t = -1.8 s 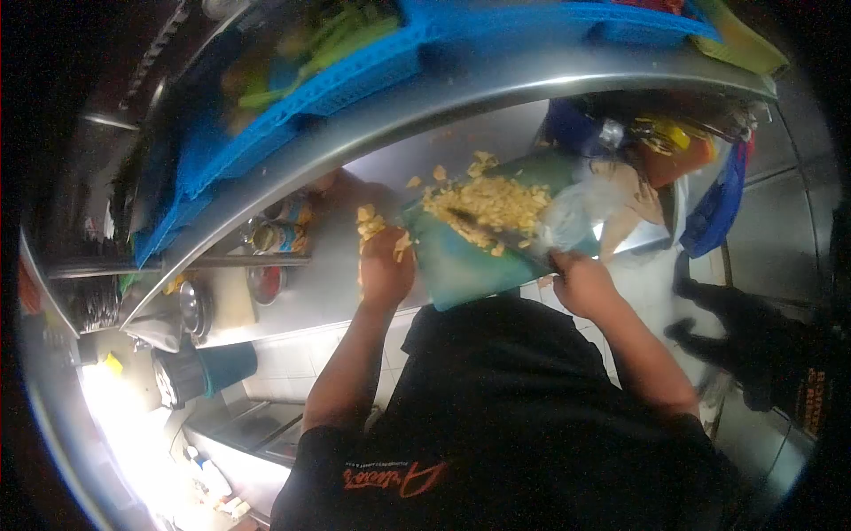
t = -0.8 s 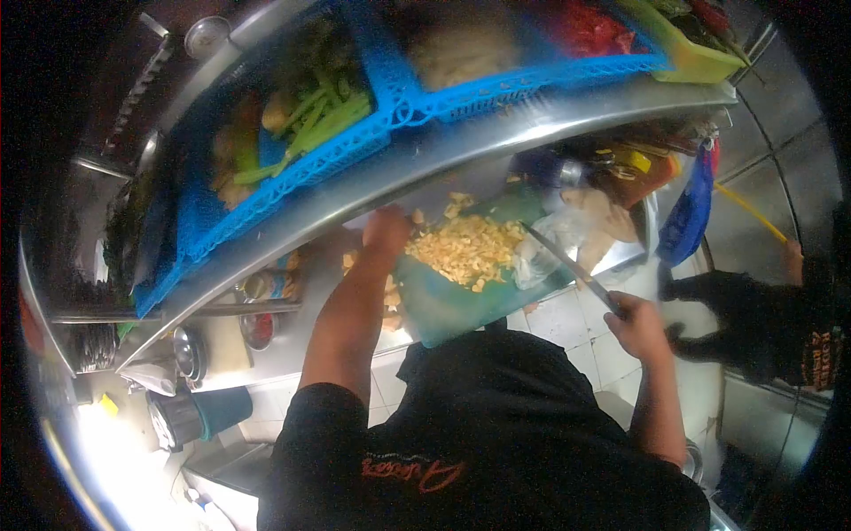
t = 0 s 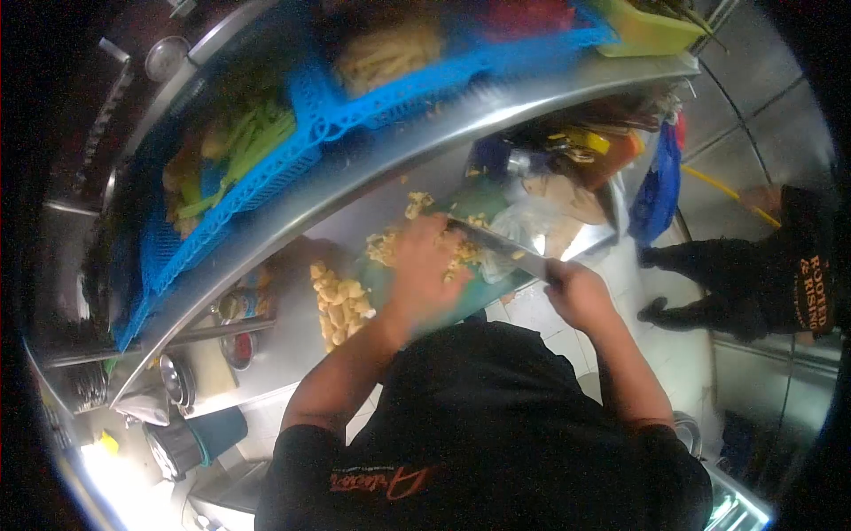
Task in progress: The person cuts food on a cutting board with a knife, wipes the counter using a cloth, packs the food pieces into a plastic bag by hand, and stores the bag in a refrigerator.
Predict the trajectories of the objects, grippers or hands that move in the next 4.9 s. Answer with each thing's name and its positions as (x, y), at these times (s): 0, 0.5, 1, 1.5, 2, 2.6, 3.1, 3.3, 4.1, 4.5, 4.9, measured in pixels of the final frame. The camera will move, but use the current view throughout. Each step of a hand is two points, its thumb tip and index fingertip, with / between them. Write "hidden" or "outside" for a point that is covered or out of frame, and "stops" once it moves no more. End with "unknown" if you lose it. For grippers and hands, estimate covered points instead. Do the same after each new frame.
green cutting board: (445, 259) (445, 259) (445, 259) (445, 259) (445, 259) (445, 259) (445, 259) (445, 259) (445, 259) (445, 259) (471, 257)
kitchen knife: (508, 251) (534, 260) (575, 249) (572, 273) (548, 257) (522, 196) hidden hidden hidden (572, 240) (572, 240)
left hand: (463, 271)/(455, 233) (461, 272)/(447, 232) (385, 206)/(380, 200) (395, 219)/(392, 214) (388, 192)/(386, 186) (389, 223)/(388, 216) (365, 370)/(362, 367) (369, 392)/(361, 386) (372, 433)/(362, 423) (423, 422)/(417, 412) (416, 359)/(422, 347)
right hand: (553, 289)/(552, 270) (578, 289)/(577, 279) (593, 278)/(596, 271) (588, 297)/(591, 287) (574, 305)/(576, 295) (552, 237)/(556, 231) (432, 209)/(437, 180) (397, 200)/(400, 173) (444, 231)/(436, 209) (574, 330)/(574, 314) (602, 320)/(602, 301)

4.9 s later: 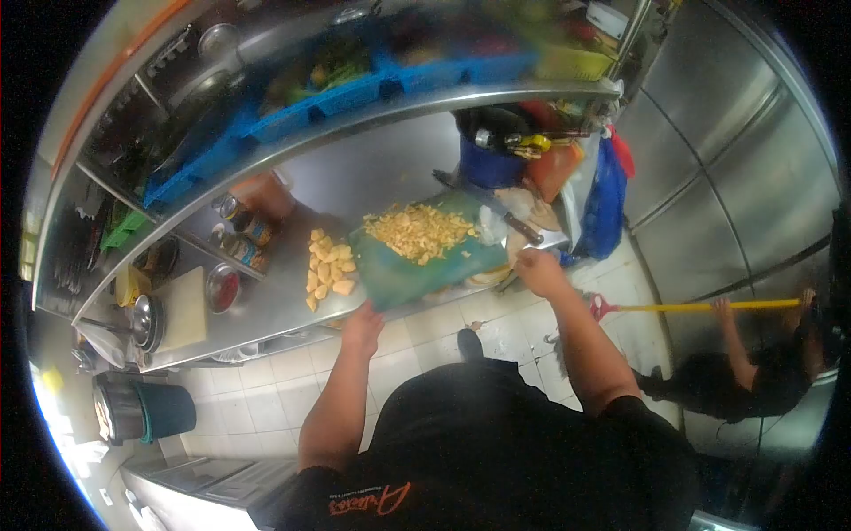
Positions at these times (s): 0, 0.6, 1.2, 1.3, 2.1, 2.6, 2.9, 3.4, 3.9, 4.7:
green cutting board: (423, 250) (428, 260) (416, 271) (412, 272) (418, 262) (411, 279) (407, 283) (406, 283) (405, 288) (405, 297)
kitchen knife: (492, 206) (492, 206) (492, 206) (492, 206) (492, 206) (509, 151) (500, 148) (556, 80) hidden hidden
pile of ginger peels: (419, 231) (425, 239) (405, 254) (401, 256) (406, 245) (400, 260) (395, 265) (394, 265) (392, 270) (392, 281)
crumpled translucent plastic bag: (496, 227) (504, 207) (558, 201) (584, 229) hidden hidden hidden hidden hidden hidden
left hand: (364, 302)/(371, 301) (392, 290)/(396, 284) (366, 315)/(371, 303) (360, 319)/(368, 306) (392, 324)/(392, 314) (399, 336)/(403, 329) (403, 338)/(407, 332) (404, 337)/(405, 329) (402, 338)/(400, 329) (409, 347)/(405, 345)
right hand: (518, 269)/(519, 259) (505, 204)/(505, 204) (593, 200)/(586, 192) (617, 228)/(611, 223) (570, 278)/(570, 285) (530, 194)/(529, 184) (520, 180)/(514, 181) (569, 113)/(552, 113) (558, 107)/(548, 110) (412, 196)/(413, 170)

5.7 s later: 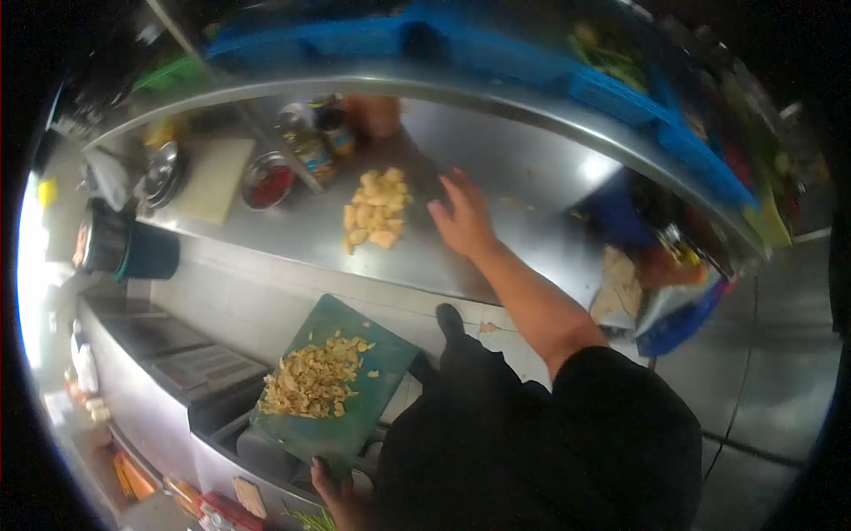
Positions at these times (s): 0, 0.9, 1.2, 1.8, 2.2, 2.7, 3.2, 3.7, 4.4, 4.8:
pile of ginger peels: (315, 378) (327, 365) (329, 370) (336, 372) (342, 374) (343, 377) (336, 378) (339, 376) stops
beige cloth: (617, 287) (457, 279) (400, 251) (406, 208) (291, 324) (388, 318) (283, 374) (384, 232) (244, 311) (293, 352)
left hand: (314, 459)/(318, 442) (290, 419)/(301, 404) (291, 411)/(300, 401) stops
right hand: (436, 206)/(446, 178) (484, 260)/(494, 236) (431, 252)/(433, 227) (420, 171)/(424, 149) (337, 321)/(320, 306) (428, 313)/(440, 282) (345, 374)/(328, 360) (382, 171)/(406, 157) (293, 304)/(280, 299) (346, 334)/(334, 321)

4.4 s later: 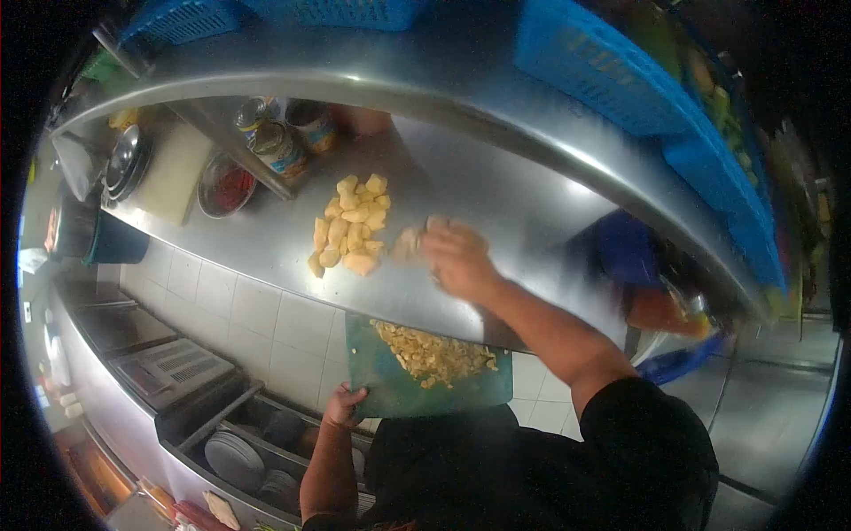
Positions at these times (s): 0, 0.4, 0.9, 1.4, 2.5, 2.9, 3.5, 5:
green cutting board: (428, 364) (426, 360) (421, 357) (417, 359) (498, 390) (505, 388) (554, 374) (572, 393)
pile of ginger peels: (435, 356) (434, 353) (429, 351) (427, 353) (519, 388) (523, 386) hidden hidden
beige cloth: (415, 243) (482, 288) (431, 239) (466, 322) (607, 421) (608, 424) (626, 390) hidden
left hand: (367, 390)/(371, 379) (364, 389)/(370, 376) (357, 387)/(363, 374) (355, 385)/(359, 373) (464, 419)/(467, 408) (478, 415)/(477, 410) (575, 400)/(569, 394) (589, 421)/(585, 417)
right hand: (440, 258)/(425, 249) (504, 291)/(497, 277) (448, 256)/(431, 240) (494, 321)/(480, 309) (609, 420)/(608, 414) (610, 427)/(610, 421) (624, 389)/(620, 383) (577, 341)/(574, 326)

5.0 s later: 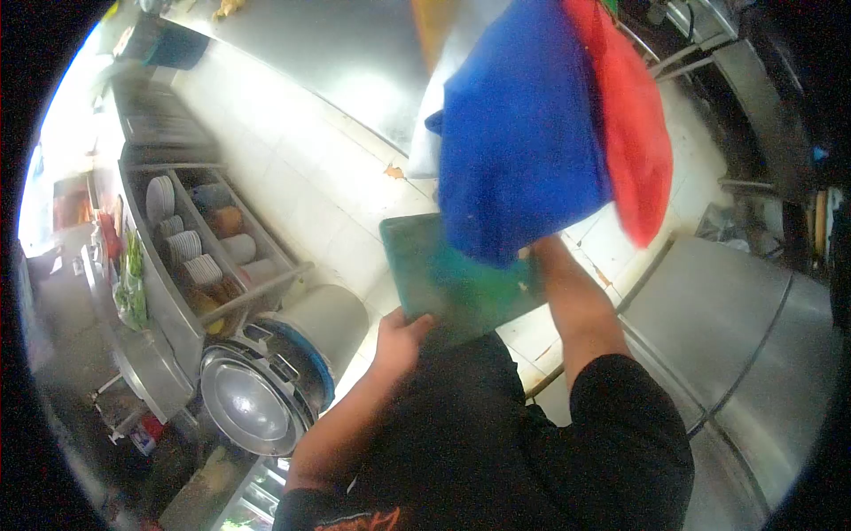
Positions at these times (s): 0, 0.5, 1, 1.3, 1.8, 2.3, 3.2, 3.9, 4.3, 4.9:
green cutting board: (463, 276) (423, 279) (448, 305) (385, 323) (208, 328) (142, 163) (222, 2) stops
beige cloth: hidden hidden (517, 241) (558, 257) (323, 250) (309, 46) (313, 19) stops
left hand: (427, 315)/(431, 307) (396, 329)/(399, 316) (391, 343)/(395, 324) (335, 364)/(335, 343) (228, 368)/(228, 352) (153, 207)/(161, 192) (211, 188)/(210, 185) (202, 160)/(203, 159) (190, 106)/(196, 110) (164, 33)/(178, 19)
right hand: (508, 200)/(515, 180) (504, 232)/(498, 212) (518, 241)/(522, 233) (559, 245)/(557, 247) (351, 243)/(341, 221) (303, 85)/(324, 60) (161, 38)/(168, 33) unknown

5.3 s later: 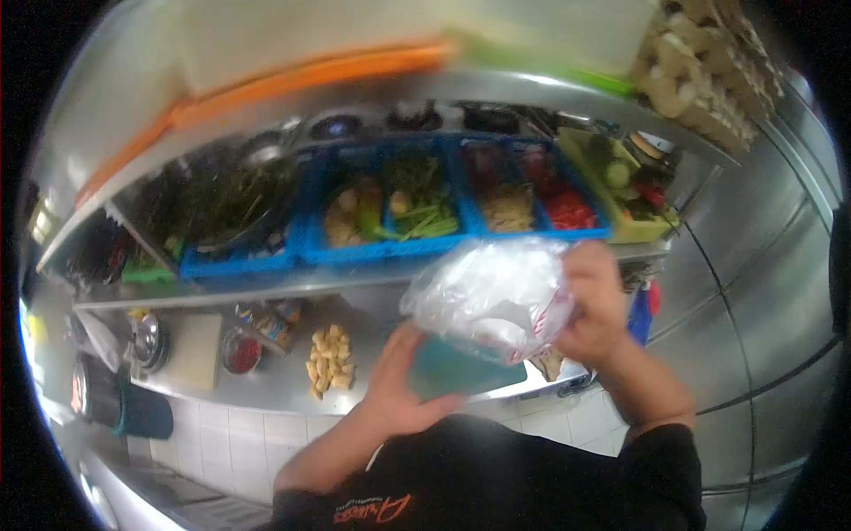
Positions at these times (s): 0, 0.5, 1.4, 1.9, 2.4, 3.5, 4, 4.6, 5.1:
pack of plastic bags: (492, 297) (414, 354) (521, 353) (606, 291) (571, 172) (576, 167) stops
small clear plastic bag: hidden hidden (439, 387) hidden hidden (353, 419) (336, 503) (285, 473) (269, 410)
left hand: (457, 390)/(431, 327) (427, 374)/(401, 334) (431, 391)/(426, 375) (506, 425)/(509, 392) (445, 418)/(429, 381) (353, 454)/(341, 445) (325, 500)/(324, 499) (284, 473)/(286, 473) (266, 412)/(269, 415)
right hand: (541, 315)/(555, 290) (450, 345)/(446, 328) (562, 371)/(546, 311) (627, 321)/(628, 295) (604, 212)/(595, 177) (384, 421)/(380, 419) (322, 498)/(316, 489) (315, 457)/(308, 447) (346, 378)/(344, 367)

